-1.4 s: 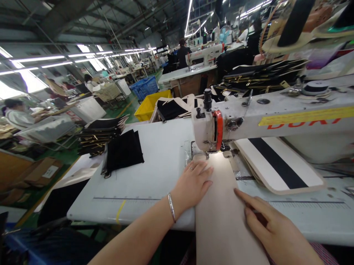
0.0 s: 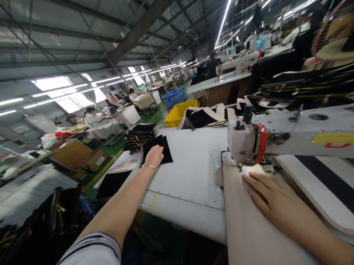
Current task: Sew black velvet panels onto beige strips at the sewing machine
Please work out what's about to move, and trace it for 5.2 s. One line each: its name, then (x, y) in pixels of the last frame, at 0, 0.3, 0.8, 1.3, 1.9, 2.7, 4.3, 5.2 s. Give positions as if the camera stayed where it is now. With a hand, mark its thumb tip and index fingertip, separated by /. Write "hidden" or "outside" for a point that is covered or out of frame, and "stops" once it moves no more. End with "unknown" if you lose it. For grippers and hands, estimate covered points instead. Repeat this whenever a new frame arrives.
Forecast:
beige strip with rounded corners: (256, 225) (253, 226) (255, 230) (265, 238) (273, 240) (274, 238) (267, 214) (258, 182)
black velvet panel with zipper: (157, 149) (183, 170) (192, 198) (219, 218) (231, 218) (234, 212) (227, 190) (222, 164)
left hand: (161, 152)/(165, 149) (184, 181)/(192, 178) (191, 161)/(187, 160) (235, 177)/(234, 174) (235, 171)/(235, 171) (239, 184)/(244, 177) (250, 229)/(259, 212) (243, 213)/(252, 213)
right hand: (251, 194)/(245, 177) (249, 195)/(244, 177) (251, 192)/(244, 178) (251, 191)/(246, 177) (248, 193)/(245, 175) (249, 193)/(245, 178) outside/(264, 262) (263, 227)/(252, 209)

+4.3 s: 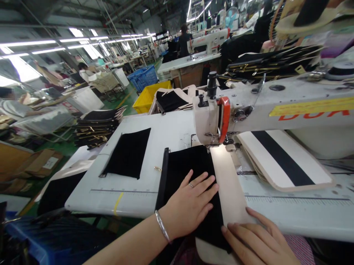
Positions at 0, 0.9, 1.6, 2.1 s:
beige strip with rounded corners: (228, 190) (222, 162) (218, 152) (219, 150)
black velvet panel with zipper: (189, 180) (187, 153) (184, 135) (183, 130)
left hand: (213, 207)/(222, 189) (209, 193)/(216, 191) (205, 163)/(211, 161) (202, 155)/(208, 153)
right hand: (242, 247)/(224, 234) (225, 201)/(216, 188) (217, 176)/(213, 163) (214, 169)/(211, 155)

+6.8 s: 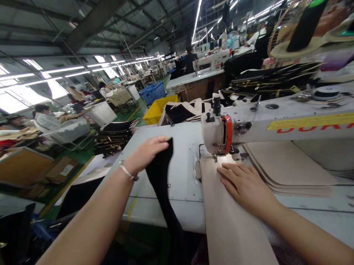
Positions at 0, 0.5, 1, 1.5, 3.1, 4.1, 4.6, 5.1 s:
beige strip with black stripe: (230, 213) (240, 216) (242, 215) (243, 217) (237, 195) (229, 168) (226, 161) (226, 159)
black velvet panel with zipper: (166, 187) (205, 208) (207, 206) (207, 205) (199, 183) (196, 155) (193, 142) (192, 139)
right hand: (224, 181)/(218, 170) (224, 182)/(218, 168) (222, 183)/(218, 166) (224, 185)/(219, 170) (257, 251)/(237, 235) (232, 199)/(225, 188) (226, 181)/(220, 170) (224, 177)/(220, 165)

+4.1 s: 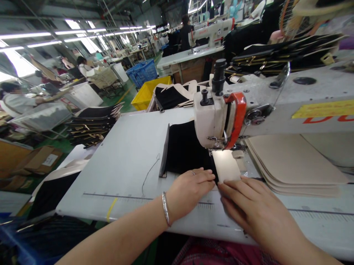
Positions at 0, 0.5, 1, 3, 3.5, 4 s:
beige strip with black stripe: (226, 163) (222, 155) (222, 152) hidden hidden hidden
black velvet panel with zipper: (186, 150) (183, 134) (183, 130) hidden hidden hidden
beige strip with rounded corners: (293, 160) (293, 160) (293, 160) (292, 156) (252, 260) (228, 227)
left hand: (211, 190)/(218, 186) (206, 164)/(211, 164) (203, 157)/(210, 157) unknown
right hand: (227, 200)/(219, 187) (220, 178)/(215, 166) (218, 173)/(214, 159) (284, 172)/(281, 156) unknown

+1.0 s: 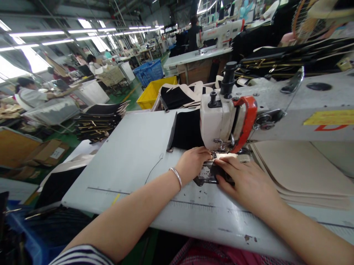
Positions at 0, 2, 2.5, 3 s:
beige strip with rounded corners: (301, 168) (299, 163) (253, 264) (229, 230)
right hand: (221, 176)/(218, 162) (291, 179)/(288, 163) unknown

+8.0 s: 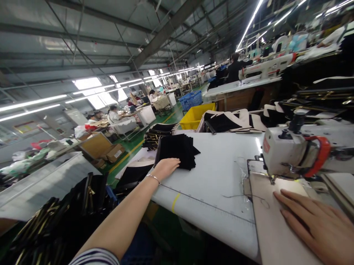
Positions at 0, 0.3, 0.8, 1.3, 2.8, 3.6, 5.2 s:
beige strip with rounded corners: (288, 232) (287, 238) (287, 242) (290, 248) outside outside outside
black velvet panel with zipper: (176, 151) (177, 151) (177, 151) (189, 142) (258, 240) (258, 239) (259, 234)
left hand: (178, 166)/(182, 162) (178, 168)/(184, 161) (175, 164)/(180, 163) (182, 166)/(188, 159) (263, 180)/(265, 182) (271, 196)/(278, 191) outside
right hand: (287, 220)/(276, 196) (287, 219)/(276, 196) (286, 217)/(276, 195) (285, 216)/(276, 195) (282, 212)/(279, 190) (292, 214)/(280, 196) outside

